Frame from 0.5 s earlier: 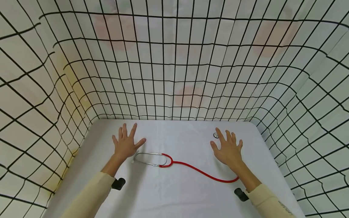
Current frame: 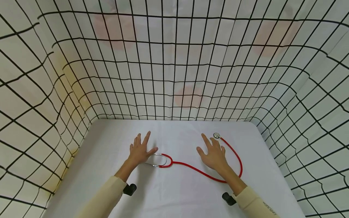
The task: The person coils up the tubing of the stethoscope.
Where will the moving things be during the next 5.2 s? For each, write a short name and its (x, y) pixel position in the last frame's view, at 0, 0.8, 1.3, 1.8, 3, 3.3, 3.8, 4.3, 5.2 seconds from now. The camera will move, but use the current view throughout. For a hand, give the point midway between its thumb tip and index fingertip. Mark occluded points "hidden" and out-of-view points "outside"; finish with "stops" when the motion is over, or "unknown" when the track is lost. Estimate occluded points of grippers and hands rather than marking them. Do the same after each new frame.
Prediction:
red stethoscope: (179, 163) (179, 163) (179, 163) (179, 163) (180, 158) (183, 152) (186, 149) (185, 147) (189, 145)
left hand: (156, 140) (158, 148) (157, 154) (153, 156) (151, 160) (154, 158) (158, 153) (158, 151) (166, 157)
right hand: (202, 141) (189, 150) (187, 158) (187, 161) (190, 160) (192, 156) (194, 157) (194, 158) (199, 138)

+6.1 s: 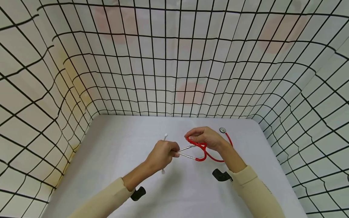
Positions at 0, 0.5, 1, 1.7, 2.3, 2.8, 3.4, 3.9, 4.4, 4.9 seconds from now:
red stethoscope: (202, 147) (203, 146) (186, 131) (167, 136) (172, 140) (186, 149) (196, 155) (201, 156) (203, 153) (197, 141)
left hand: (182, 153) (186, 151) (175, 135) (158, 138) (160, 144) (172, 154) (183, 160) (190, 162) (195, 159) (190, 145)
right hand: (189, 138) (190, 144) (184, 150) (192, 152) (198, 147) (200, 135) (199, 130) (195, 132) (188, 137) (188, 144)

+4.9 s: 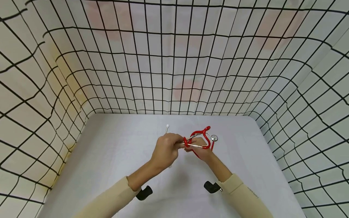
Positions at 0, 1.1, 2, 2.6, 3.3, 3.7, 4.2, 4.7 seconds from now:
red stethoscope: (194, 139) (170, 131) (177, 140) (190, 152) (194, 152) (192, 143) (182, 135) (171, 128)
left hand: (187, 144) (165, 134) (173, 144) (184, 155) (188, 156) (186, 147) (176, 138) (166, 132)
right hand: (185, 142) (188, 149) (185, 151) (187, 139) (192, 138) (191, 140) (184, 144) (186, 146)

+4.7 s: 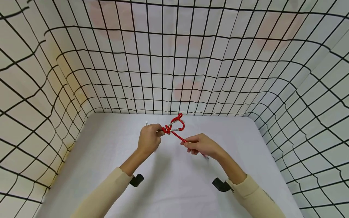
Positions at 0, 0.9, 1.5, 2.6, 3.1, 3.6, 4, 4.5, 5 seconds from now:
red stethoscope: (171, 128) (165, 126) (164, 125) (168, 132) (177, 141) (187, 148) (190, 144) (180, 132) (173, 129)
left hand: (166, 132) (161, 127) (159, 126) (161, 133) (171, 143) (180, 149) (183, 146) (174, 134) (167, 132)
right hand: (186, 146) (190, 152) (196, 149) (189, 140) (184, 133) (190, 129) (189, 135) (185, 140) (184, 142)

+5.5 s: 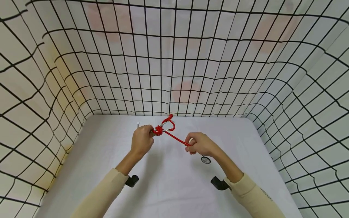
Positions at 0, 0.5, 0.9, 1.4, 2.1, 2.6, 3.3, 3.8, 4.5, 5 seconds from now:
red stethoscope: (164, 130) (170, 140) (174, 143) (184, 147) (183, 138) (176, 133) (173, 134) (174, 135) (177, 134) (177, 134)
left hand: (157, 132) (164, 141) (169, 144) (177, 148) (176, 139) (170, 134) (167, 135) (168, 137) (173, 135) (172, 135)
right hand: (188, 147) (185, 140) (182, 139) (189, 132) (187, 141) (183, 147) (182, 143) (182, 139) (185, 132) (189, 127)

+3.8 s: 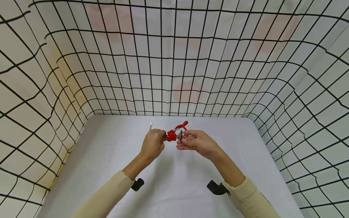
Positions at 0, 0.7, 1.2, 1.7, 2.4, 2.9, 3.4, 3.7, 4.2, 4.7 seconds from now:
left hand: (169, 136) (173, 135) (173, 135) (172, 134) (172, 135) (172, 135) (172, 134) (173, 135) (175, 135) (176, 137)
right hand: (183, 138) (186, 132) (190, 126) (186, 127) (185, 129) (188, 128) (188, 126) (191, 124) stops

